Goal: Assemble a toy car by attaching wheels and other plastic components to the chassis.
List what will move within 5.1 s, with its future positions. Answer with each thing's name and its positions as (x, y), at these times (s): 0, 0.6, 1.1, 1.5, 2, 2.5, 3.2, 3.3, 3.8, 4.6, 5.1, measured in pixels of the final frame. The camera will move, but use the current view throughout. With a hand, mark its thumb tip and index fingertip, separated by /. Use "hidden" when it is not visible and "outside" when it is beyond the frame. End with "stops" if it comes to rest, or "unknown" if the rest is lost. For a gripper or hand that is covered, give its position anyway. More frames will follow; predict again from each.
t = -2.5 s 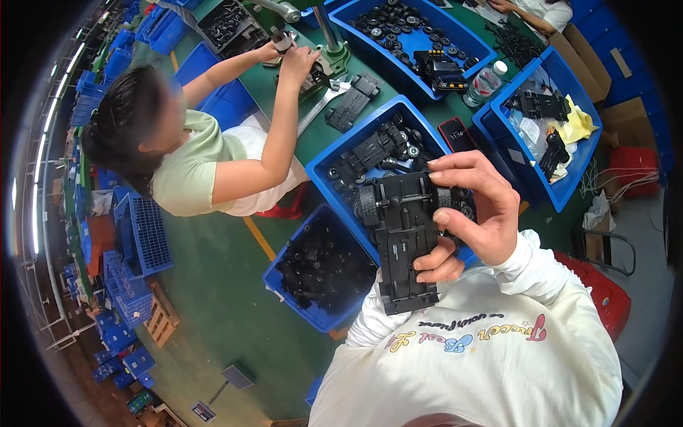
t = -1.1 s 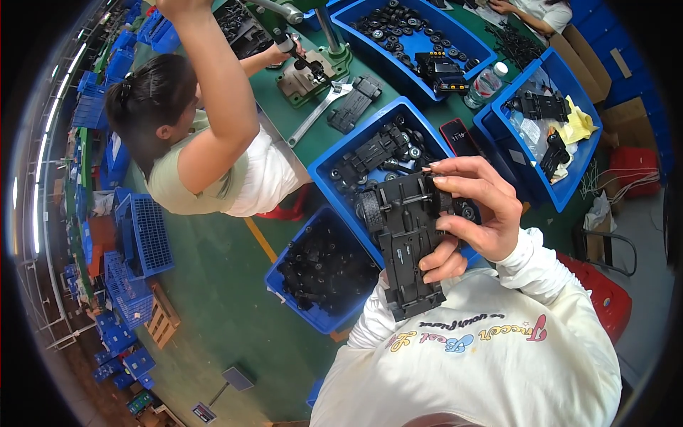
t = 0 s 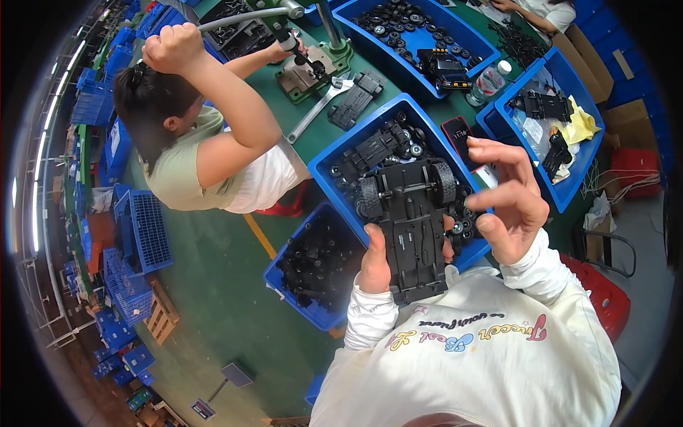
black toy car chassis with wheels: (413, 230) (415, 229) (429, 233) (427, 233) (416, 228) (420, 228) (426, 233) (427, 235) (427, 219) (361, 98) (366, 83)
left hand: (355, 224)/(425, 198) (361, 231)/(434, 199) (383, 229)/(450, 206) (379, 227)/(448, 206) (371, 219)/(435, 197) (375, 226)/(438, 203) (387, 229)/(439, 205) (388, 228)/(440, 206) (406, 215)/(424, 193) (352, 87)/(348, 85) (375, 99)/(352, 80)
right hand: (475, 222)/(471, 192) (462, 208)/(475, 147) (466, 159)/(462, 134) (467, 164)/(452, 142) (451, 206)/(435, 149) (465, 176)/(436, 151) (466, 158)/(441, 167) (466, 152)/(441, 170) (470, 155)/(442, 157) (459, 188)/(473, 168) (457, 193)/(471, 170)

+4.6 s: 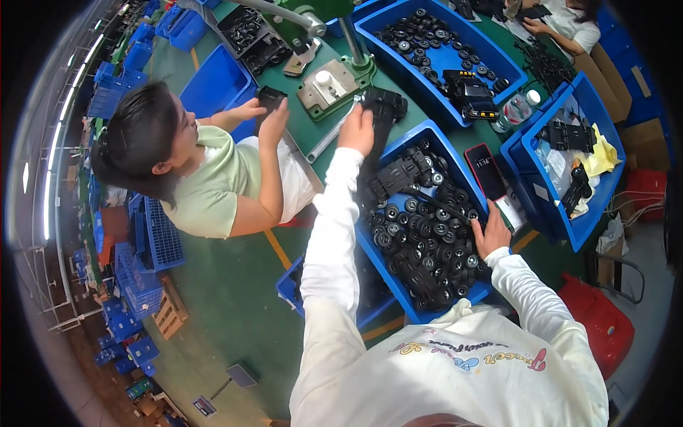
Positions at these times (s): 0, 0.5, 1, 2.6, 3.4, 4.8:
black toy car chassis with wheels: (378, 123) (383, 103) (386, 113) (526, 303) (567, 339) (574, 315)
black toy car chassis with wheels: hidden hidden (356, 135) (533, 294) (593, 345) (560, 299)
left hand: (369, 111)/(364, 108) (393, 121)/(368, 100) (389, 132)/(371, 99) (520, 327)/(526, 245) (562, 377)/(568, 297) (568, 280)/(542, 251)
right hand: (475, 220)/(490, 200) (472, 225)/(488, 201) (473, 224)/(489, 200) (561, 203)/(521, 195) (605, 298)/(588, 260) (585, 316)/(553, 285)

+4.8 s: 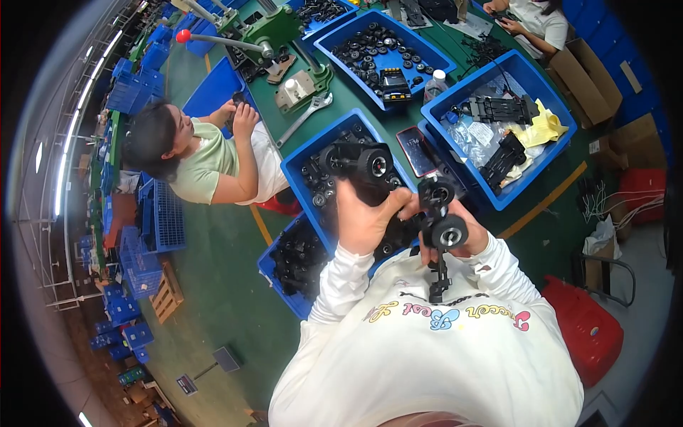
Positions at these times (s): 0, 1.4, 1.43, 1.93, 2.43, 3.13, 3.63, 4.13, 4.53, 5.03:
black toy car chassis with wheels: (439, 235) (452, 221) (453, 221) (456, 225) (456, 224) (430, 236) (417, 228) (414, 232) (422, 224) (385, 223)
black toy car chassis with wheels: (374, 190) (402, 172) (402, 172) (412, 169) (412, 168) (393, 183) (399, 204) (386, 196) (400, 189) (382, 199)
left hand: (410, 191)/(382, 168) (395, 180)/(355, 134) (393, 181)/(358, 138) (401, 194)/(378, 158) (398, 197)/(370, 162) (385, 187)/(364, 149) (378, 201)/(381, 172) (347, 189)/(335, 157) (359, 214)/(359, 206) (354, 194)/(350, 181)
right hand: (444, 231)/(408, 203) (455, 229)/(435, 176) (456, 228)/(436, 176) (458, 228)/(435, 179) (459, 229)/(435, 180) (434, 238)/(412, 192) (419, 236)/(398, 202) (411, 234)/(395, 205) (419, 218)/(402, 192) (384, 214)/(374, 203)

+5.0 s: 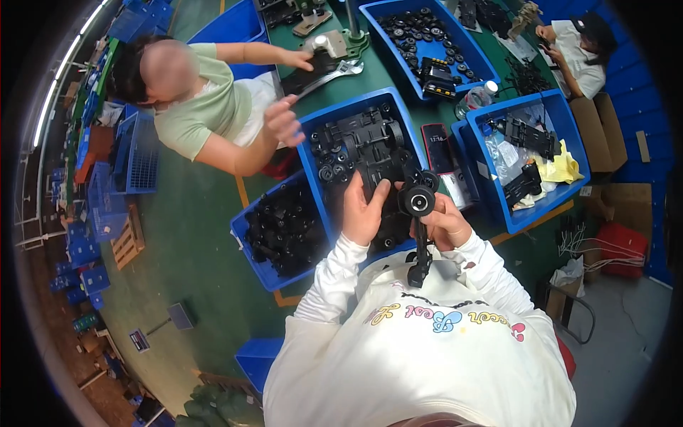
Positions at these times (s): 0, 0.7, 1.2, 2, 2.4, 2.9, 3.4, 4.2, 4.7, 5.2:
black toy car chassis with wheels: (419, 224) (427, 212) (398, 176) (416, 156) (384, 148) (350, 112) (301, 62) (328, 74) (369, 96) (367, 100)
black toy car chassis with wheels: (382, 184) (262, 65) stops
left hand: (388, 182)/(385, 167) (325, 152)/(309, 144) (403, 198)/(390, 174) (397, 163)/(390, 143) (378, 148)/(368, 133) (346, 109)/(333, 98) (295, 53)/(289, 57) (326, 70)/(316, 64) (365, 95)/(362, 84) (373, 95)/(366, 90)
right hand: (423, 215)/(409, 199) (430, 186)/(424, 179) (402, 180)/(409, 164) (423, 155)/(424, 150) (416, 148)/(424, 142) (417, 149)/(429, 150) stops

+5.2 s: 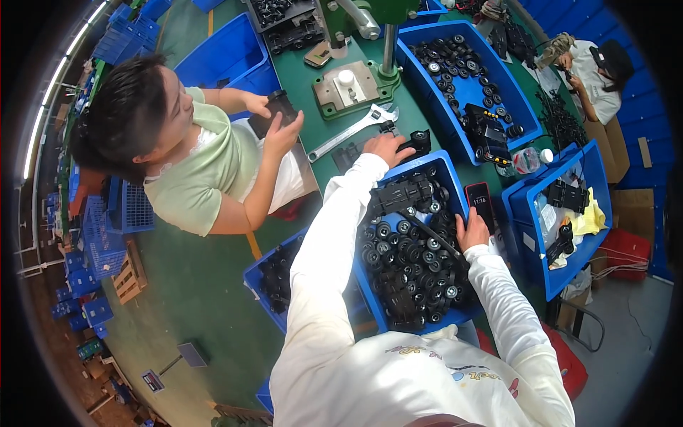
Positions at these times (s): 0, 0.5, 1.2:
left hand: (414, 152)/(403, 143) (394, 149)/(385, 141) (372, 263)/(345, 256)

